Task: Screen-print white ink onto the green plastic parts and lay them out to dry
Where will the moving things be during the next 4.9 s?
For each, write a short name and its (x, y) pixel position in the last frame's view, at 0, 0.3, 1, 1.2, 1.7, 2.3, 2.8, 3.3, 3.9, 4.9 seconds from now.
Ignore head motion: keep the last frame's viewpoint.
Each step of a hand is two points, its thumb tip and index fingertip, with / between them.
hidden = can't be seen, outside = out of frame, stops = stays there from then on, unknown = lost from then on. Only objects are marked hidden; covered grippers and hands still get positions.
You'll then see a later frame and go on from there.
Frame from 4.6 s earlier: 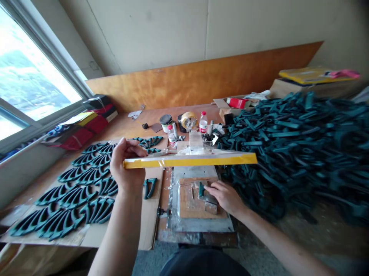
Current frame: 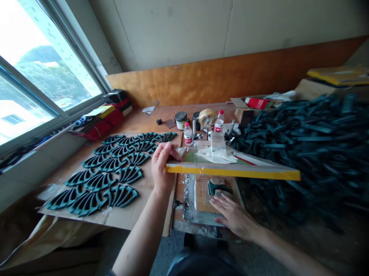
screen printing frame with green mesh: (219, 159) (217, 182) (212, 192) (211, 191) (211, 191) (212, 190) (211, 190) (210, 189) (210, 191) (222, 147)
squeegee: (217, 143) (217, 143) (217, 171) (215, 174) (211, 173) (210, 170) (213, 188) (217, 177) (220, 198) (213, 137)
left hand: (168, 146)/(174, 149) (179, 184)/(176, 174) (184, 204)/(187, 205) (184, 204)/(186, 204) (184, 203)/(186, 204) (184, 203)/(187, 203) (184, 203)/(187, 204) (184, 204)/(186, 204) (184, 204)/(185, 205) (165, 147)/(178, 146)

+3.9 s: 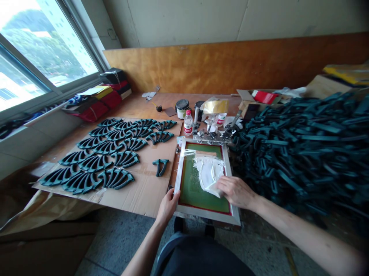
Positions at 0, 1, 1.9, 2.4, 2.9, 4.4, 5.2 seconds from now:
screen printing frame with green mesh: (205, 180) (223, 138) (223, 127) (223, 127) (210, 177) (221, 138) (223, 127)
squeegee: (217, 188) (219, 123) stops
green plastic part: (212, 178) (212, 178) hidden hidden (151, 169) stops
green plastic part: hidden hidden hidden (210, 177) hidden (212, 178) (146, 172)
left hand: (179, 190)/(180, 192) (164, 130)/(178, 131) unknown
right hand: (223, 187)/(217, 189) (235, 157)/(237, 158) (241, 180)/(240, 182) (219, 178)/(215, 175) unknown

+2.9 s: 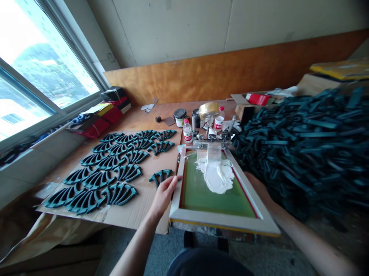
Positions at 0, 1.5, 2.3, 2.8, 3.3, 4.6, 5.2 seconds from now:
screen printing frame with green mesh: (213, 184) (220, 143) (221, 132) (221, 132) (215, 180) (212, 186) (220, 132)
green plastic part: hidden (216, 185) (149, 185) stops
green plastic part: hidden hidden (251, 173) (214, 184) hidden hidden (214, 182)
left hand: (176, 177)/(181, 175) (167, 142)/(179, 145) (153, 181)/(160, 189) unknown

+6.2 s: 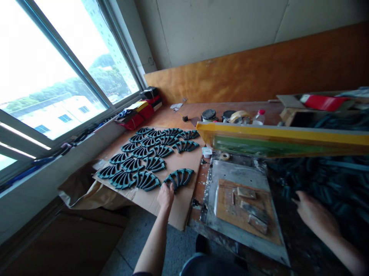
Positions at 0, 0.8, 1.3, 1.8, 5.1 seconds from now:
screen printing frame with green mesh: (259, 142) (259, 142) (259, 142) (246, 186) (239, 200)
green plastic part: (176, 179) (183, 161) (182, 154) (181, 159) (181, 159)
green plastic part: (172, 180) (178, 161) (177, 154) (176, 158) (176, 158)
green plastic part: (167, 182) (172, 164) (171, 157) stops
green plastic part: (189, 176) (194, 163) (191, 156) (190, 160) (190, 160)
green plastic part: (182, 176) (189, 162) (187, 154) (185, 159) (185, 159)
green plastic part: hidden (240, 197) (237, 198) hidden (183, 190)
left hand: (173, 183)/(170, 185) (192, 171)/(187, 165) (192, 156)/(186, 151) (198, 164)/(205, 169) (202, 191)/(199, 183)

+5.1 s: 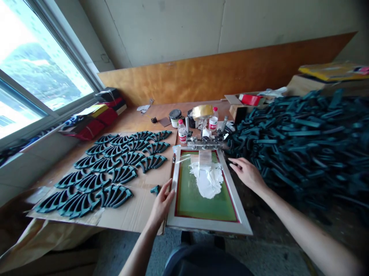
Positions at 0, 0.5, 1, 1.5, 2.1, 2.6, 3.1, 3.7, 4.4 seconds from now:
screen printing frame with green mesh: (204, 186) (202, 185) (202, 187) (209, 132) (207, 132) (207, 132) (205, 183) (201, 186) (204, 183)
squeegee: (205, 159) (213, 193) (204, 166) hidden hidden hidden (205, 153) (213, 194) (206, 154)
green plastic part: hidden hidden hidden (208, 184) (150, 194) (148, 198) stops
green plastic part: hidden hidden hidden hidden (257, 189) (219, 184) hidden hidden hidden
left hand: (173, 188)/(171, 181) (175, 193)/(173, 185) (176, 190)/(172, 183) (157, 134)/(170, 140) (157, 192)/(159, 202) (161, 161)/(164, 164) (171, 181)/(174, 180) (177, 194)/(173, 186) (167, 178)/(172, 176)
right hand: (228, 167)/(225, 160) (217, 190)/(215, 193) (208, 174)/(203, 167) (219, 177)/(224, 178) (258, 188)/(256, 189) (228, 187)/(219, 181) (231, 171)/(227, 167) (219, 192)/(216, 196) (214, 148)/(215, 139)

